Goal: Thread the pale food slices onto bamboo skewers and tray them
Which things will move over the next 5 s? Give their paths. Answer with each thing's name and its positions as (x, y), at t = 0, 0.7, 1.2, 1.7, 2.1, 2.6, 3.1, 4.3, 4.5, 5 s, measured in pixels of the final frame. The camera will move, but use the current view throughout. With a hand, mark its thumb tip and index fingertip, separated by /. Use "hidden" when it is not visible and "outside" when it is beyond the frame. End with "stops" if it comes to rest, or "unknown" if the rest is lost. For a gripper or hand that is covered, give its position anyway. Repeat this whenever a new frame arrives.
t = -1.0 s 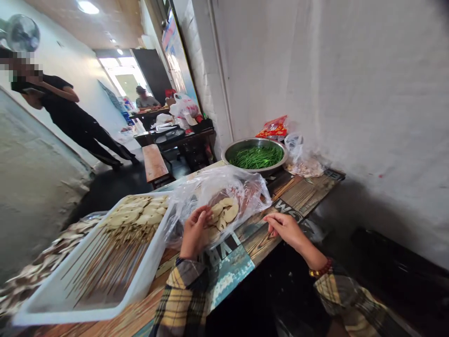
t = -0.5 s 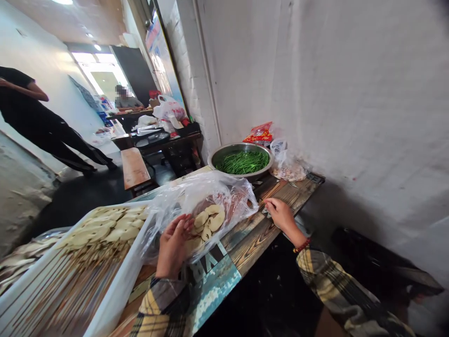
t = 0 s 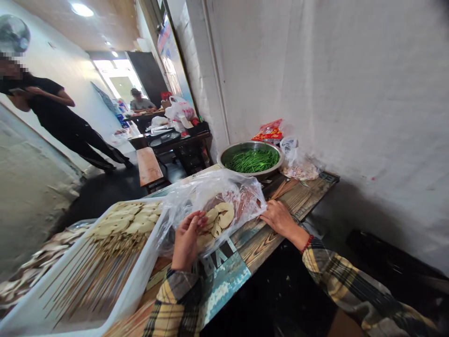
bunch of bamboo skewers: (279, 191) (260, 226) (263, 227) (256, 222) (258, 219) (269, 202) stops
single bamboo skewer: hidden hidden hidden hidden hidden (263, 218) (273, 209) (265, 254) stops
pale food slice: hidden hidden hidden hidden hidden hidden hidden (223, 214) (226, 213) (213, 216)
left hand: (199, 216)/(200, 212) (234, 236)/(235, 240) (231, 235)/(232, 241) (209, 224)/(208, 232) (186, 219)/(188, 229) (200, 219)/(201, 228) (213, 224)/(214, 228) (223, 221)/(224, 219) (221, 218)/(221, 218) (215, 227)/(215, 220)
right hand: (261, 217)/(261, 217) (240, 235)/(240, 239) (240, 234)/(239, 238) (254, 223)/(248, 223) (264, 219)/(258, 219) (253, 216)/(248, 214) (263, 196)/(259, 190) (243, 225)/(238, 223) stops

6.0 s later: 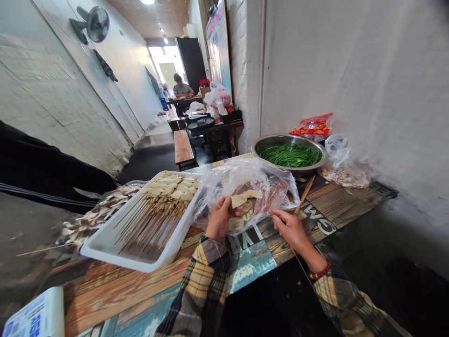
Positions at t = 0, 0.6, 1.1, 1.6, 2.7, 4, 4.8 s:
single bamboo skewer: (293, 249) (275, 258) (275, 259) (275, 261) (277, 258) stops
pale food slice: (239, 199) (241, 201) (243, 203) (238, 205) (247, 203) (257, 210) (247, 203)
left hand: (233, 197)/(233, 201) (242, 204)/(239, 202) (244, 204)/(242, 202) (245, 206)/(242, 204) (247, 207)/(247, 200) (254, 210)/(249, 209) (249, 205)/(248, 202)
right hand: (273, 216)/(268, 213) (257, 228)/(250, 222) (257, 230)/(250, 223) (257, 230)/(250, 223) (260, 225)/(255, 218) (268, 215)/(266, 218) (266, 219)/(257, 215)

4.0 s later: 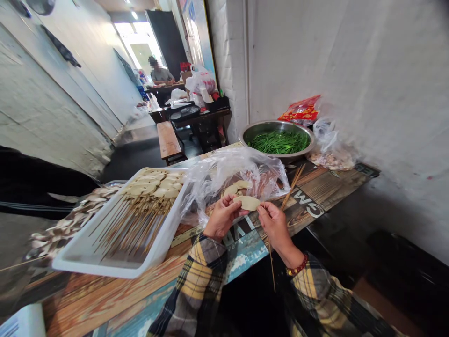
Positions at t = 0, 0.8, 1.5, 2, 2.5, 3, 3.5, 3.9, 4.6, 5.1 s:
pale food slice: (246, 202) (236, 195) (233, 193) (236, 193) (236, 192) (238, 194) (239, 197) (238, 197) (238, 199) (239, 201)
left hand: (243, 203)/(238, 201) (238, 198)/(237, 195) (235, 197)/(234, 193) (237, 198)/(238, 194) (239, 198)/(239, 194) (240, 199)/(240, 196) (241, 200)/(239, 199) (240, 199)/(239, 199) (239, 199)/(240, 200) (238, 199)/(238, 205)
right hand: (258, 206)/(256, 209) (255, 210)/(247, 207) (248, 217)/(240, 210) (248, 216)/(241, 210) (249, 214)/(241, 207) (248, 214)/(242, 208) (248, 212)/(245, 215) (249, 214)/(245, 216) (249, 216)/(245, 216) (250, 218)/(245, 217)

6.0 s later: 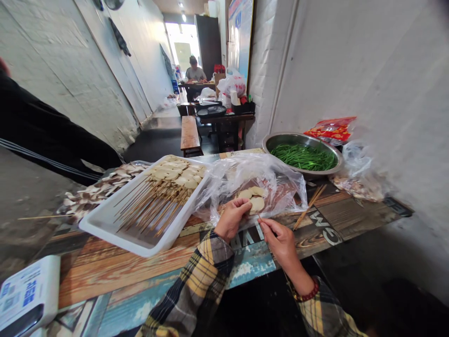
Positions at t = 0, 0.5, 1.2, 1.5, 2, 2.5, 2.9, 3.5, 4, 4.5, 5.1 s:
single bamboo skewer: (276, 258) (275, 259) (275, 257) (274, 253) (273, 253) (274, 258) (274, 254) (279, 251) (281, 251) (278, 252) (273, 253)
pale food slice: (255, 204) (256, 205) (257, 205) (258, 205) (257, 206) (251, 204) (255, 207) (269, 208) (270, 208) (263, 210) (254, 216)
left hand: (254, 203)/(253, 209) (256, 203)/(253, 210) (256, 205)/(254, 212) (259, 206)/(255, 212) (257, 204)/(256, 211) (253, 200)/(247, 212) (257, 205)/(247, 216) (238, 191)/(240, 194) (240, 206)/(240, 205) (242, 198)/(237, 199) (242, 197)/(240, 192)
right hand: (263, 224)/(257, 222) (262, 222)/(256, 223) (260, 219)/(257, 227) (259, 216)/(257, 223) (258, 216)/(254, 221) (263, 229)/(256, 226) (261, 225)/(255, 224) (272, 221)/(266, 219) (275, 219)/(268, 219) (268, 222)/(262, 222) (261, 228)/(255, 230)

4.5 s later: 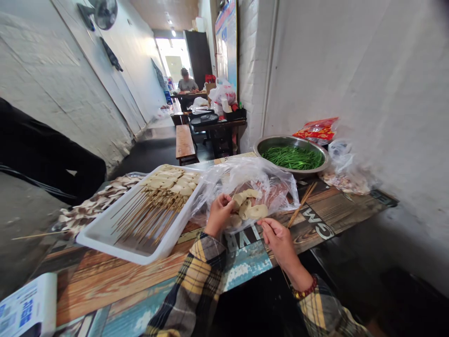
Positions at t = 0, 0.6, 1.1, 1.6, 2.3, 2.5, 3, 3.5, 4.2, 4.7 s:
single bamboo skewer: (274, 251) (268, 252) (265, 252) (264, 250) stops
pale food slice: (257, 212) (249, 217) stops
right hand: (262, 222)/(257, 223) (256, 228)/(251, 231) stops

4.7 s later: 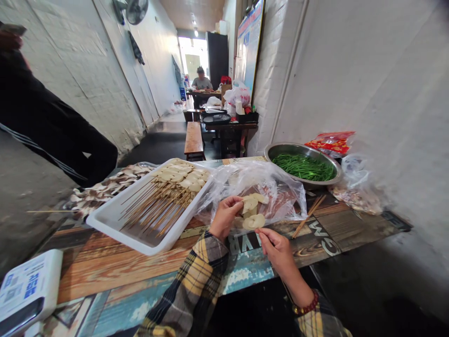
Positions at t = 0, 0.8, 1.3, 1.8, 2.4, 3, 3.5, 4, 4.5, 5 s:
left hand: (246, 203)/(245, 204) (249, 205)/(246, 207) (255, 209)/(255, 204) (251, 206)/(248, 200) (251, 205)/(254, 199) (247, 201)/(248, 204) (250, 202)/(251, 205) (250, 207)/(246, 209) (249, 208)/(246, 206) (240, 195)/(247, 198)

